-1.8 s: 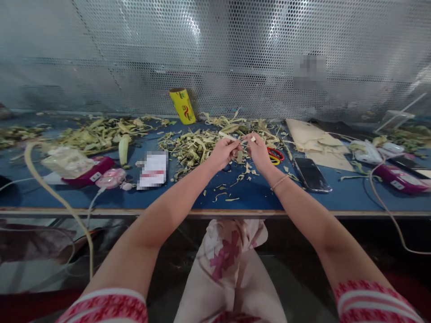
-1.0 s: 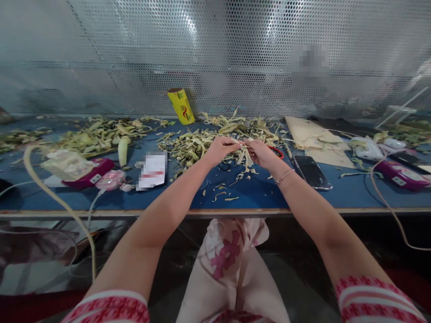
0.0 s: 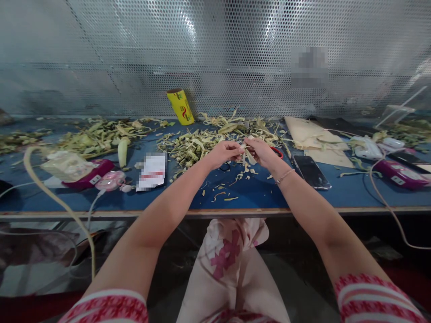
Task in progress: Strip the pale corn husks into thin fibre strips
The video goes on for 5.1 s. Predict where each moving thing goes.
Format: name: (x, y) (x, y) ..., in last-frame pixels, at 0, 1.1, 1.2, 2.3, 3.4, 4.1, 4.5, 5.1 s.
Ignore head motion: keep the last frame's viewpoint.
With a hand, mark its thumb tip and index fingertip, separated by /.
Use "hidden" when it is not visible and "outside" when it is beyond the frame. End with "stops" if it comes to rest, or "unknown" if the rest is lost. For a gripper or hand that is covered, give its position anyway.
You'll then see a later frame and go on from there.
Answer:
pale corn husk strips: (244, 147) (235, 138) (235, 137) (231, 139) (239, 136) (232, 147) (232, 147) (240, 139)
left hand: (246, 150)/(241, 153) (235, 135)/(233, 141) (235, 135)/(234, 141) (231, 133)/(230, 141) (235, 137)/(236, 136) (233, 137)/(234, 138) (234, 138)/(234, 137) (238, 140)/(235, 137)
right hand: (241, 135)/(249, 146) (245, 143)/(237, 138) (243, 144)/(237, 142) (237, 146)/(235, 148) (239, 141)/(237, 143) (235, 152)/(229, 156) (235, 149)/(230, 152) (239, 139)/(238, 143)

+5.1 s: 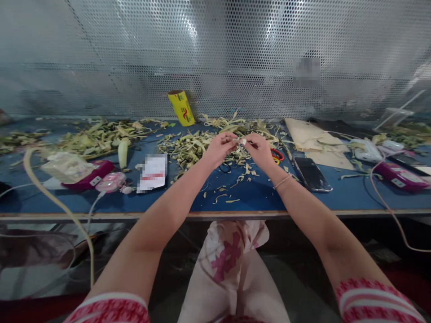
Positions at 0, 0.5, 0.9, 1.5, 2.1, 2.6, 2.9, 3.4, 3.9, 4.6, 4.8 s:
left hand: (239, 142)/(236, 139) (244, 145)/(238, 142) (244, 146)/(239, 142) (245, 148)/(242, 143) (244, 145)/(241, 147) (238, 144)/(237, 141) (240, 147)/(241, 145) (244, 149)/(243, 148) (240, 139)/(240, 145) (239, 142)/(241, 146) (241, 144)/(243, 147)
right hand: (241, 141)/(240, 145) (240, 141)/(240, 142) (240, 138)/(245, 142) (243, 138)/(246, 141) (245, 139)/(245, 142) (246, 143)/(245, 146) (246, 141)/(248, 140) (243, 146)/(238, 143) (243, 147)/(236, 141) (244, 144)/(247, 151) (242, 139)/(246, 148)

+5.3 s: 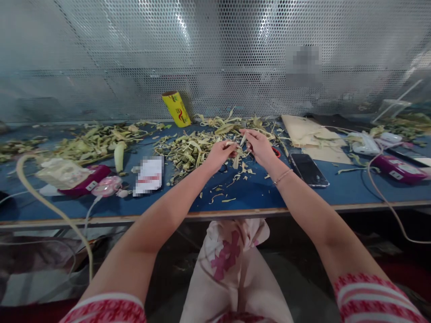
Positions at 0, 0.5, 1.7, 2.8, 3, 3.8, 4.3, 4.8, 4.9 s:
right hand: (243, 132)/(239, 132) (240, 139)/(231, 135) (238, 144)/(235, 144) (244, 139)/(238, 136) (242, 133)/(241, 141) (239, 136)/(240, 142) (241, 137)/(237, 139) (240, 137)/(240, 139) (237, 139)/(239, 141)

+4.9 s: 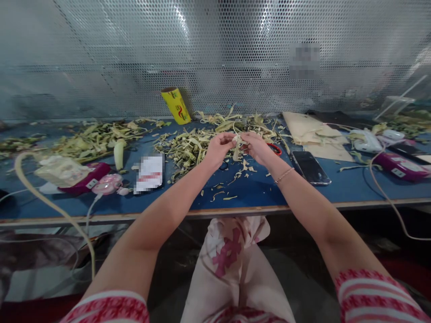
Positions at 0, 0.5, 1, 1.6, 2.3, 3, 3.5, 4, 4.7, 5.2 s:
pale corn husk strips: (237, 140) (238, 138) (238, 137) (237, 136) (238, 136) (238, 138) (233, 140) (227, 138) (229, 137) (231, 136)
left hand: (240, 142)/(236, 138) (240, 140)/(235, 137) (241, 141)/(235, 139) (241, 143)/(234, 139) (239, 144)/(232, 139) (242, 147)/(237, 140) (232, 131)/(231, 141) (221, 127)/(222, 137) (222, 126)/(220, 135) (221, 123)/(219, 135)
right hand: (238, 136)/(240, 138) (234, 140)/(237, 138) (237, 141)/(237, 135) (239, 139)/(237, 131) (240, 140)/(238, 127) (239, 139)/(238, 122) (233, 145)/(230, 133) (231, 150)/(227, 132) (239, 145)/(233, 123) (241, 142)/(236, 121)

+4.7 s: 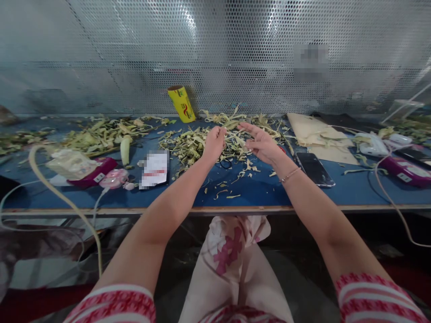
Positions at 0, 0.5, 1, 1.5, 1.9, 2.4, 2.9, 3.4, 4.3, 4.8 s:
pale corn husk strips: (234, 136) (236, 135) (241, 131) (239, 135) (235, 139) (234, 136) (236, 137) (236, 138) (241, 140) (237, 135)
right hand: (244, 144)/(238, 123) (245, 142)/(241, 121) (251, 138)/(248, 115) (245, 146)/(239, 122) (239, 147)/(233, 131) (241, 150)/(234, 129) (245, 147)/(237, 129) (249, 149)/(239, 132) stops

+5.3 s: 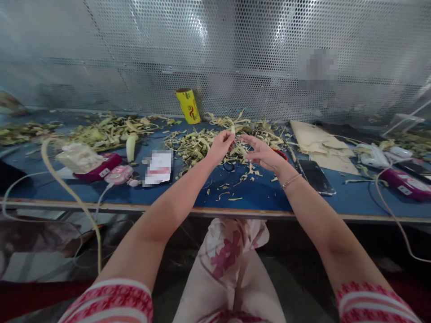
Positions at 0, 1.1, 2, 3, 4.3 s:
pale corn husk strips: (236, 136) (244, 137) (245, 147) (242, 143) (243, 144)
left hand: (237, 134)/(232, 140) (247, 138)/(245, 140) (246, 147)/(247, 146) (243, 142)/(239, 143) (246, 146)/(241, 150)
right hand: (245, 157)/(239, 136) (242, 156)/(241, 133) (253, 141)/(244, 141) (245, 148)/(245, 148) (246, 148)/(246, 151)

